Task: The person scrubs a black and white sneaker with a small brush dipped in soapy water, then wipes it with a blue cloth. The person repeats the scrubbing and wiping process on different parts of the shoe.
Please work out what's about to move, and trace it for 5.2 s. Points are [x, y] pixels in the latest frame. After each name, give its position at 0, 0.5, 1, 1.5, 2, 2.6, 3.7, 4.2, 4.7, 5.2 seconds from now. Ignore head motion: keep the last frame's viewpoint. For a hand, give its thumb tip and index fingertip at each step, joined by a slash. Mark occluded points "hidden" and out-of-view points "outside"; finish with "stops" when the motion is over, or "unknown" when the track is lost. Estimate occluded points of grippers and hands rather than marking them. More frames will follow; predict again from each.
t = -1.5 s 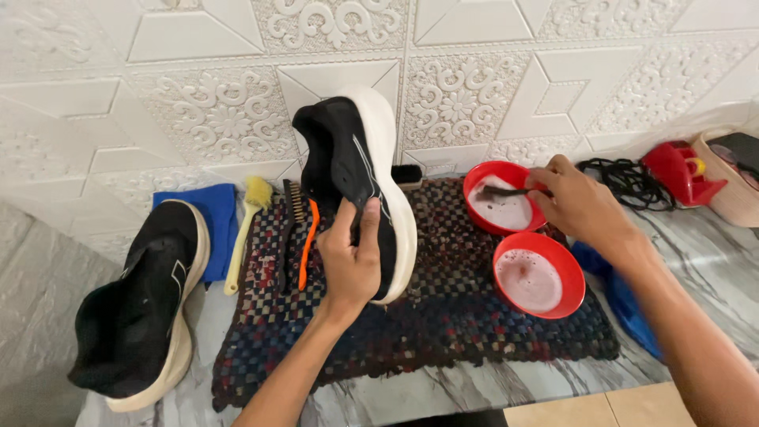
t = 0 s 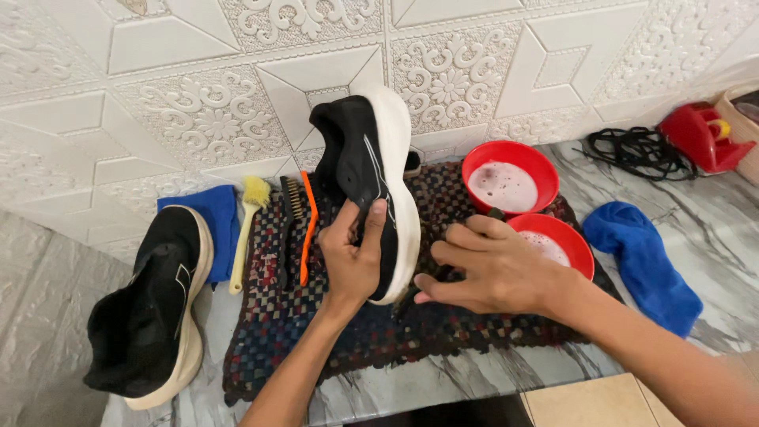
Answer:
black sneaker with white sole: [371, 184] [369, 179] [381, 184] [390, 189] [402, 189] [389, 189] [346, 179] [337, 181] [324, 186] [345, 191]
small black scrubbing brush: [441, 276] [443, 230] [425, 266] [447, 214] [438, 239] [439, 221] [527, 178] [573, 227] [503, 227] [421, 266]
left hand: [375, 212]/[378, 194] [386, 218]/[388, 202] [392, 218]/[387, 197] [407, 224]/[396, 195] [409, 234]/[404, 210] [406, 224]/[401, 201] [365, 206]/[355, 230] [357, 205]/[334, 243] [348, 203]/[333, 231] [378, 215]/[354, 187]
right hand: [416, 299]/[433, 296] [439, 241]/[449, 230] [408, 287]/[423, 278] [441, 227]/[455, 211] [434, 256]/[440, 240] [434, 233]/[447, 218] [549, 187]/[536, 178] [590, 245]/[595, 229] [540, 254]/[515, 228] [410, 287]/[434, 273]

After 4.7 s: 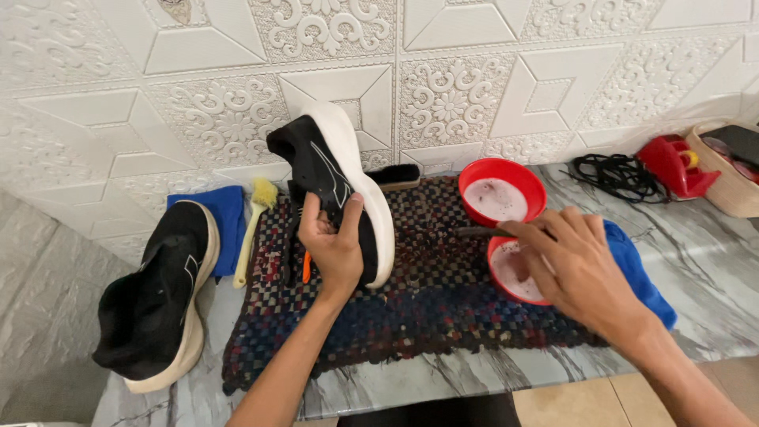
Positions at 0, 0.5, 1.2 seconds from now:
black sneaker with white sole: [334, 184] [353, 191] [356, 190]
small black scrubbing brush: [495, 231] [420, 260] [426, 250]
left hand: [355, 201]/[340, 226] [382, 214]/[361, 188] [382, 214]/[362, 187]
right hand: [528, 257]/[506, 233] [409, 278]/[431, 267] [421, 264]/[441, 250]

